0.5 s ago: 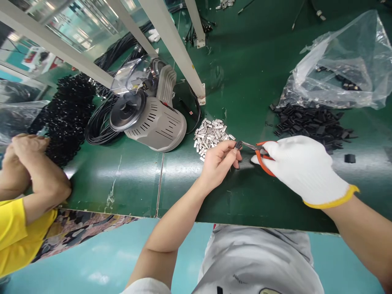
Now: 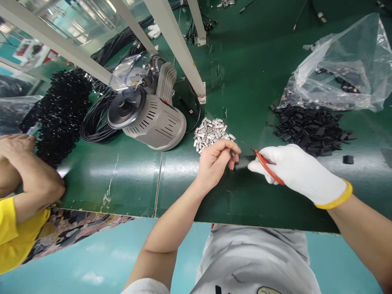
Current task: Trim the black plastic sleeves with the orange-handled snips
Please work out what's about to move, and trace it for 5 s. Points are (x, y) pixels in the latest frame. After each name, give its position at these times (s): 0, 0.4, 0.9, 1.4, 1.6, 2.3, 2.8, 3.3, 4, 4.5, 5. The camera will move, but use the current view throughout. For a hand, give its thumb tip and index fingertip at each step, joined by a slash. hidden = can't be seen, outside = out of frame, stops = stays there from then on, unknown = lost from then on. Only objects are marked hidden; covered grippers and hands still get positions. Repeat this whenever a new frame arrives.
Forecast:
orange-handled snips: (260, 158) (278, 138) (277, 137) (258, 151) (258, 151) (257, 153) (257, 155) (256, 153) (256, 157) stops
black-sleeved metal connector: (235, 154) (246, 154) (250, 156) (241, 145) (241, 145) (242, 146) (241, 147) (241, 146) (243, 150) stops
left hand: (234, 149)/(239, 154) (235, 145)/(240, 149) (246, 157)/(247, 156) (242, 148)/(240, 140) (242, 147)/(241, 141) (242, 147)/(242, 142) (243, 148)/(243, 142) (241, 147)/(241, 141) (243, 149)/(244, 144) (244, 150)/(244, 145) (243, 148)/(239, 141)
right hand: (251, 167)/(270, 173) (265, 147)/(278, 153) (266, 149)/(282, 144) (262, 155)/(269, 152) (260, 155)/(269, 152) (256, 159)/(267, 154) (256, 162)/(267, 155) (252, 164)/(267, 152) (253, 165)/(269, 158) (254, 165)/(272, 160) (253, 162)/(273, 162)

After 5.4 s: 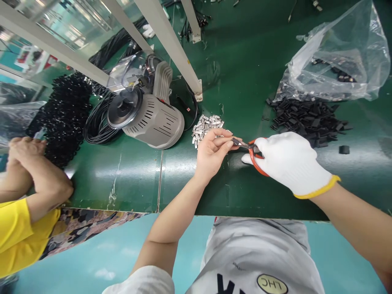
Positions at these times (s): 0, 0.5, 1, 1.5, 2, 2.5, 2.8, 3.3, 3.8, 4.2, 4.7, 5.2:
left hand: (236, 142)/(230, 137) (235, 141)/(227, 137) (235, 143)/(235, 137) (236, 144)/(235, 139) (238, 143)/(237, 138) (240, 145)/(233, 147) (241, 146)/(236, 147) (241, 146)/(239, 147) (241, 149)/(240, 150) (240, 148)/(238, 150) (240, 146)/(239, 151) (245, 149)/(238, 157)
right hand: (248, 156)/(266, 151) (247, 155)/(264, 149) (246, 154)/(264, 149) (245, 157)/(264, 152) (248, 157)/(267, 154) (243, 158)/(263, 156) (245, 160)/(265, 157) (243, 166)/(269, 168) (244, 173)/(262, 177) (245, 162)/(265, 180) (244, 159)/(265, 161) (250, 151)/(268, 152)

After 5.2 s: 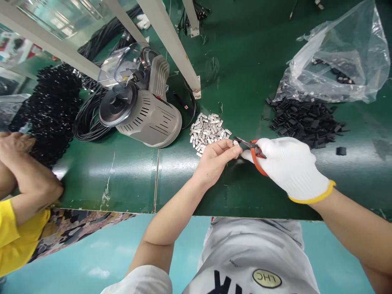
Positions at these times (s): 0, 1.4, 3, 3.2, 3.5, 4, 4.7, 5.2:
orange-handled snips: (254, 150) outside outside (370, 119) (278, 151) (260, 149) (261, 155) (260, 160)
black-sleeved metal connector: hidden hidden (356, 65) (306, 124) (265, 147) (246, 145) (247, 150) (247, 152)
left hand: (247, 151)/(239, 158) (306, 134)/(299, 130) (349, 71)/(356, 67) (306, 124)/(304, 123) (263, 150)/(264, 148) (246, 141)/(243, 141) (247, 149)/(246, 147) (246, 150)/(243, 152)
right hand: (251, 151)/(268, 152) (390, 106)/(379, 117) outside unknown

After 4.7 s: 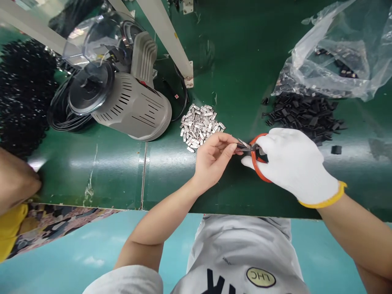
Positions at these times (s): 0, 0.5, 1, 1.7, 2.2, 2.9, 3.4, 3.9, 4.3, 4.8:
black-sleeved metal connector: (239, 147) (239, 150) (238, 150) (240, 148) (244, 153) stops
left hand: (239, 147)/(238, 144) (238, 148)/(234, 149) (237, 147)/(233, 149) (240, 151)/(242, 146) (246, 156)/(246, 153) (245, 155)/(245, 153) (242, 157)/(243, 153) (238, 154)/(239, 150) (245, 156)/(245, 153) (246, 156)/(243, 153)
right hand: (249, 158)/(264, 153) (248, 161)/(266, 160) (246, 164)/(266, 163) (244, 162)/(264, 161) (243, 165)/(263, 160) (243, 167)/(266, 166) (241, 170)/(263, 161) (244, 172)/(262, 158) stops

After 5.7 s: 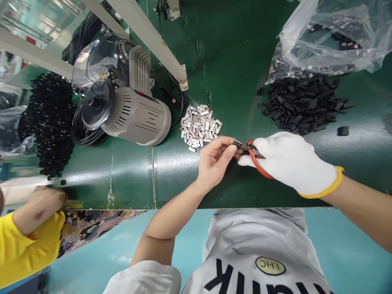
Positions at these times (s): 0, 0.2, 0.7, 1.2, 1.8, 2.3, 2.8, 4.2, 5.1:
orange-handled snips: (252, 151) (252, 152) (253, 152) (254, 150) (258, 148) (267, 149) (268, 144) (264, 141) (259, 149)
black-sleeved metal connector: (237, 145) (238, 146) (241, 148) (243, 147) (244, 149) (244, 152) (251, 146) (248, 144) (246, 151)
gray tape dispenser machine: (128, 106) (128, 106) (128, 106) (128, 106) (128, 106) (128, 106) (121, 105) (118, 106) (114, 103)
left hand: (237, 148)/(237, 145) (239, 150)/(240, 147) (242, 151)/(243, 150) (242, 150)/(243, 148) (242, 154)/(245, 156) (233, 155)/(240, 157) (164, 115)/(168, 105) (183, 99)/(187, 98) (250, 88)/(254, 88)
right hand: (246, 161)/(265, 154) (244, 162)/(266, 155) (245, 161)/(269, 157) (245, 161)/(271, 157) (250, 154)/(258, 150) (249, 156)/(253, 144) (249, 154)/(256, 143) (251, 147)/(255, 142) (250, 153)/(251, 145)

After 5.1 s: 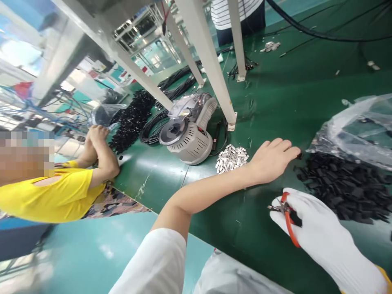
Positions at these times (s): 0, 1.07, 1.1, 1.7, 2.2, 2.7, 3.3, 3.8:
orange-handled snips: (287, 212) (282, 212) (283, 213) (283, 215) (302, 208) (303, 210) (290, 203) (288, 207)
black-sleeved metal connector: (273, 208) (270, 210) (270, 209) (270, 211) (282, 201) (280, 203) (270, 193) (273, 197)
left hand: (290, 156)/(294, 155) (232, 137)/(225, 133) (232, 136)/(225, 133) (229, 121)/(213, 121) (248, 157)/(248, 153) (281, 208)/(275, 198) (269, 192)/(267, 188) (270, 196)/(268, 192)
right hand: (277, 212)/(280, 204) (274, 214)/(277, 205) (275, 214)/(277, 205) (275, 216)/(279, 207) (281, 208)/(287, 201) (284, 209)/(291, 203) (282, 210)/(301, 210) (280, 213)/(296, 210)

